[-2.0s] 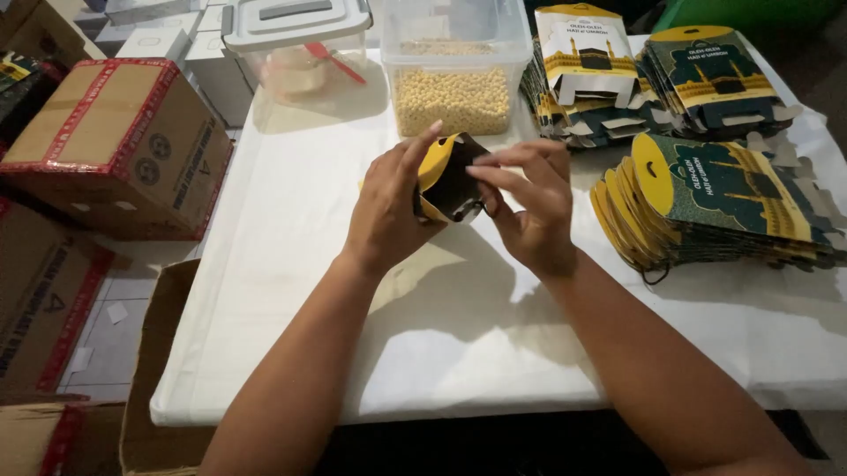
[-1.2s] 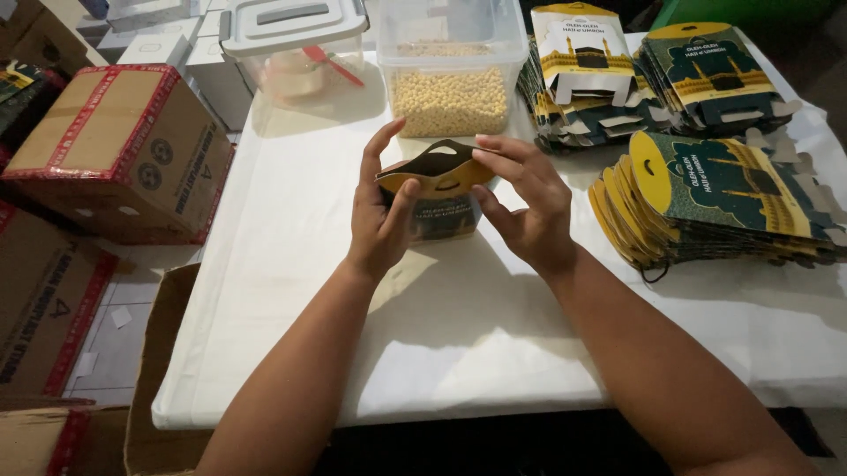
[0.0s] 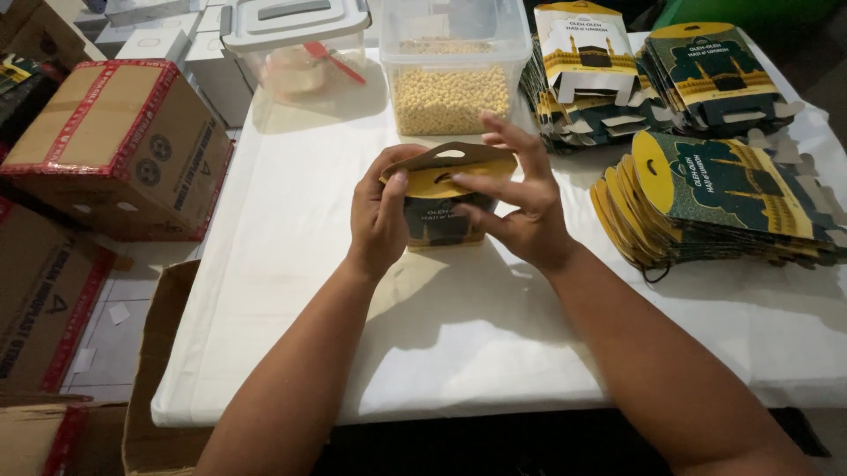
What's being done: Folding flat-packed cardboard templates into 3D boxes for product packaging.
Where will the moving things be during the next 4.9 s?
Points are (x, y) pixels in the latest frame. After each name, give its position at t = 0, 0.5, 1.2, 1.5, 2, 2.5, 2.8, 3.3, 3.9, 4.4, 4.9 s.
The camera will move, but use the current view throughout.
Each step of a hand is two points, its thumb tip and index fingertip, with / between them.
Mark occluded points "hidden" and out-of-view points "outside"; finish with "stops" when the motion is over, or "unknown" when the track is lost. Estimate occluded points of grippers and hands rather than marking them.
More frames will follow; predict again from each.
green and yellow cardboard gift box: (445, 197) (442, 197) (440, 204) (451, 206) (456, 212) (369, 212) (119, 227) hidden hidden hidden hidden
green and yellow cardboard gift box: (731, 188) (731, 188) (731, 188) (731, 188) (731, 188) (731, 188) (731, 188) (731, 188) (731, 188) (731, 188) (747, 182)
left hand: (396, 169)/(426, 151) (393, 167)/(405, 162) (449, 186)/(409, 210) (421, 174)/(401, 212) (431, 190)/(416, 116) (362, 256)/(341, 215) (102, 272)/(94, 262) (76, 345)/(83, 336) (438, 183)/(430, 165) (446, 213)/(442, 185) (451, 213)/(446, 183)
right hand: (453, 209)/(452, 178) (464, 192)/(498, 134) (422, 214)/(420, 169) (476, 192)/(469, 184) (500, 184)/(468, 176) (435, 267)/(432, 228) (434, 261)/(431, 227) (438, 257)/(432, 232) (478, 198)/(486, 181) (705, 251)/(728, 187) (730, 236)/(722, 201)

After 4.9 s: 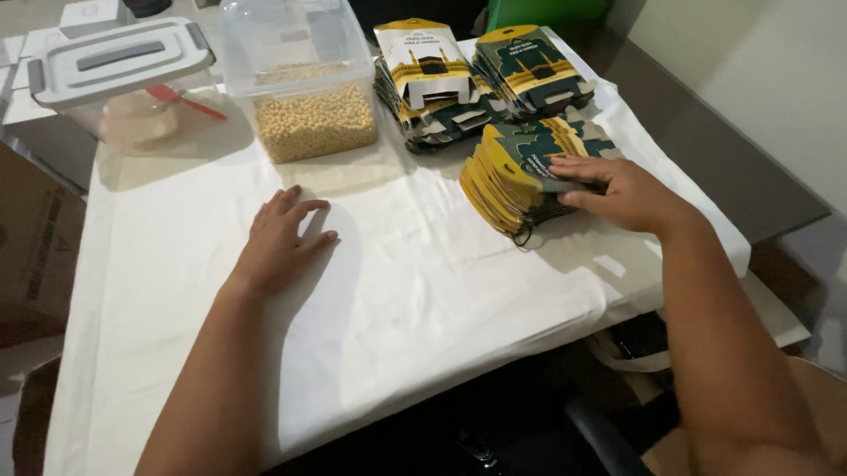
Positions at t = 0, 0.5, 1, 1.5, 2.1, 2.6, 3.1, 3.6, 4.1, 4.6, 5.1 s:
green and yellow cardboard gift box: (548, 153) (513, 85) (281, 155) (294, 160) (296, 170) (296, 169) (299, 169) (302, 174) (290, 186) (329, 168) (303, 170)
left hand: (335, 231)/(326, 203) (317, 209)/(315, 191) (271, 178)/(265, 172) (348, 229)/(269, 135) (320, 216)/(291, 187) (288, 188)/(293, 164) (338, 226)/(329, 184) (332, 223)/(324, 202) (285, 218)/(211, 151) (343, 218)/(319, 186) (336, 225)/(313, 204)
right hand: (561, 197)/(550, 170) (536, 117)/(531, 74) (359, 141)/(342, 104) (325, 227)/(283, 175) (345, 186)/(333, 159) (376, 185)/(374, 140) (352, 218)/(353, 180) (332, 212)/(323, 200) (320, 247)/(346, 192) (351, 185)/(342, 177) (328, 229)/(328, 201)

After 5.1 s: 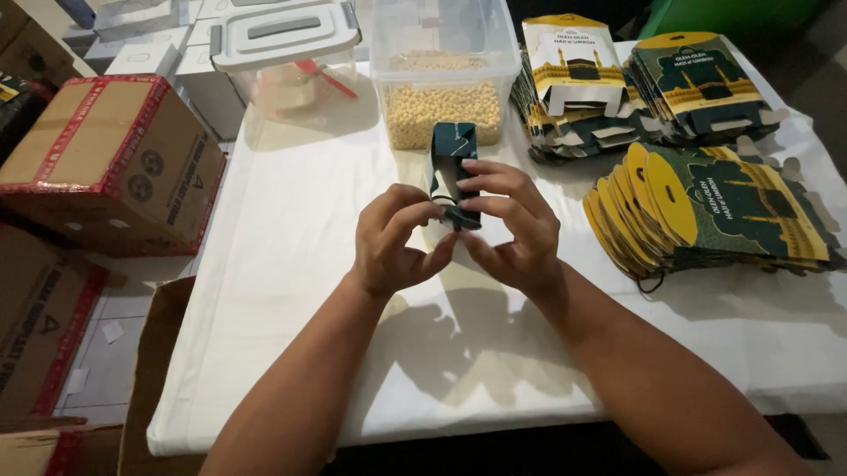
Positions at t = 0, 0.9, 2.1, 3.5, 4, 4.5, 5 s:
green and yellow cardboard gift box: (454, 175) (450, 166) (462, 184) (441, 185) (435, 185) (442, 161) (431, 177)
left hand: (461, 232)/(444, 207) (460, 224)/(431, 197) (466, 218)/(453, 182) (442, 204)/(451, 187) (451, 207)/(446, 200) (416, 182)/(406, 158) (399, 180)/(384, 145)
right hand: (457, 237)/(461, 207) (458, 236)/(445, 206) (459, 195)/(469, 194) (462, 200)/(461, 184) (461, 196)/(458, 185) (480, 180)/(484, 151) (448, 221)/(481, 157)

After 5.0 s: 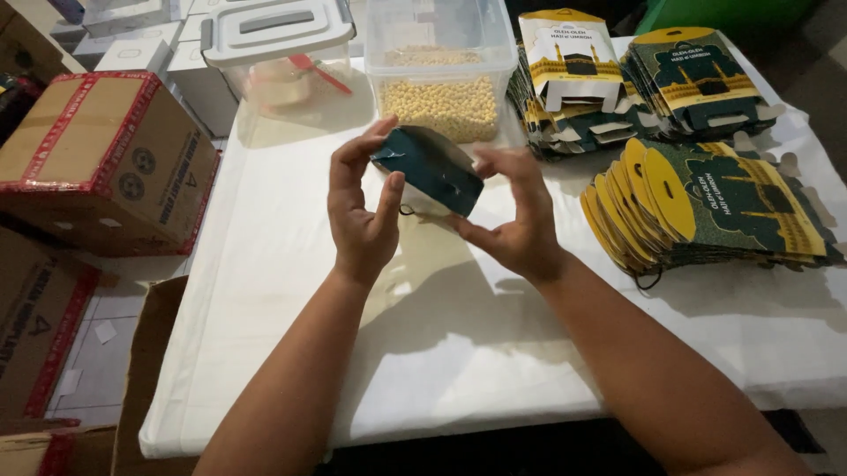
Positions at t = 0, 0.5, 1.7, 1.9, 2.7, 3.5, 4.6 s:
green and yellow cardboard gift box: (429, 172) (444, 189) (460, 180) (459, 182) (447, 180) (446, 182) (458, 177)
left hand: (396, 175)/(381, 139) (428, 211)/(413, 135) (469, 224)/(441, 195) (471, 226)/(444, 192) (437, 204)/(423, 163) (447, 217)/(425, 177) (404, 167)/(359, 118)
right hand: (446, 217)/(479, 152) (459, 258)/(463, 189) (470, 196)/(484, 137) (466, 198)/(484, 134) (458, 206)/(490, 135) (449, 217)/(471, 172) (488, 159)/(524, 122)

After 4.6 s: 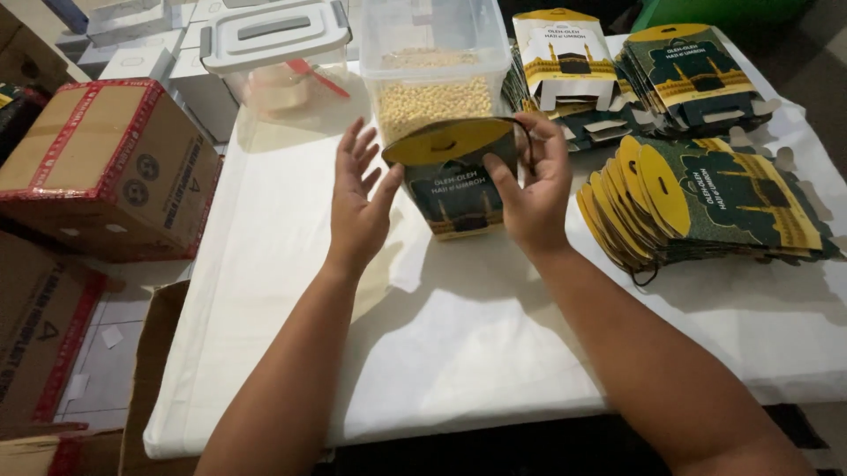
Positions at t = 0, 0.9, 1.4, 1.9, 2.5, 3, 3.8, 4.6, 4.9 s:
green and yellow cardboard gift box: (454, 178) (437, 193) (427, 191) (428, 195) (427, 196) (426, 196) (433, 204) (440, 213) (440, 214)
left hand: (400, 169)/(356, 122) (446, 218)/(418, 142) (432, 224)/(371, 121) (394, 190)/(379, 138) (386, 194)/(375, 136) (378, 187)/(383, 161) (421, 192)/(406, 199) (420, 217)/(437, 163) (422, 225)/(439, 184)
right hand: (483, 160)/(517, 124) (473, 194)/(456, 180) (472, 189)/(471, 184) (464, 189)/(477, 163) (458, 196)/(472, 177) (454, 194)/(477, 146) (448, 206)/(451, 182) (474, 194)/(474, 178) (477, 198)/(454, 177)

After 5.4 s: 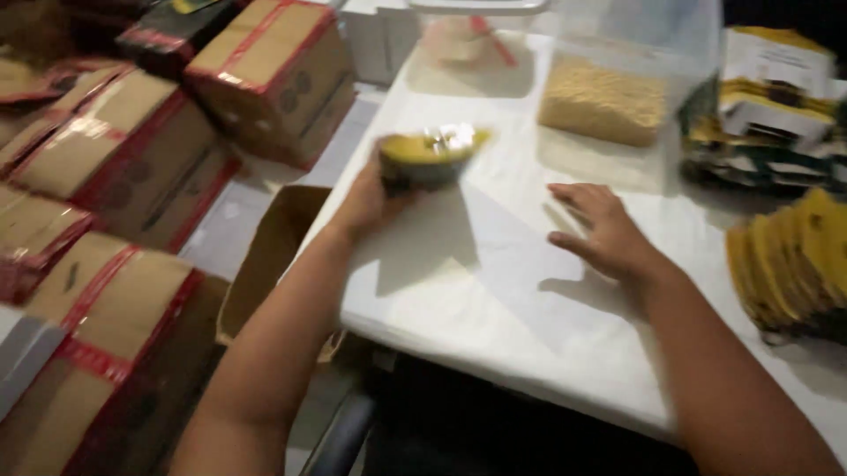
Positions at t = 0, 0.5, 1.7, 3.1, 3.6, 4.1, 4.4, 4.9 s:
green and yellow cardboard gift box: (427, 159) (270, 157) hidden hidden hidden hidden hidden hidden
green and yellow cardboard gift box: outside outside outside (594, 123) (610, 123) (631, 153) (625, 155) (618, 152)
left hand: (427, 195)/(400, 135) (237, 184)/(214, 187) (584, 202)/(582, 177) (548, 140)/(555, 118) (607, 218)/(576, 103) (612, 218)/(578, 91) (604, 202)/(605, 139) (591, 163)/(596, 119)
right hand: (547, 238)/(551, 190) (545, 243)/(541, 205) (815, 260)/outside (647, 161)/(660, 125) (589, 208)/(612, 123) (635, 174)/(687, 132) (632, 176)/(650, 142) (656, 189)/(696, 149)

